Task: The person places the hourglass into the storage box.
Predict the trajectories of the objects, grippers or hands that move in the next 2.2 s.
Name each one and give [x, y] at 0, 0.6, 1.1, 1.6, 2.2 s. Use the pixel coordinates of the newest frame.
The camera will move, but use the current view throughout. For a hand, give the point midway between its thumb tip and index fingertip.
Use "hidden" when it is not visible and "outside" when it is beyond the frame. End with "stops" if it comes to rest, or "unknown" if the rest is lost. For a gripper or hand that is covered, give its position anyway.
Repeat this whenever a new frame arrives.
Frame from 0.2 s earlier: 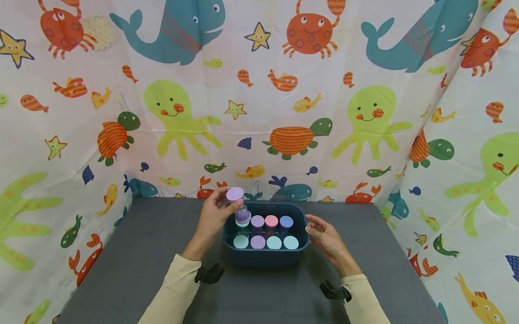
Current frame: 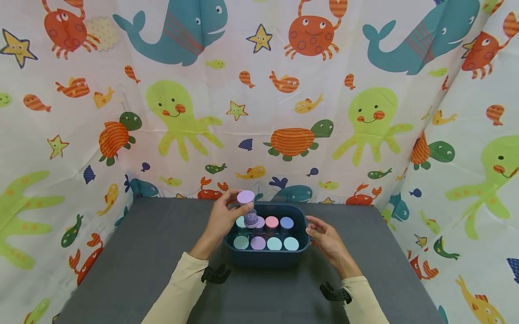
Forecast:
purple hourglass: [249, 208] [264, 217] [266, 221] [266, 221] [267, 227]
left hand: [250, 198] [267, 207] [270, 211] [270, 210] [272, 222]

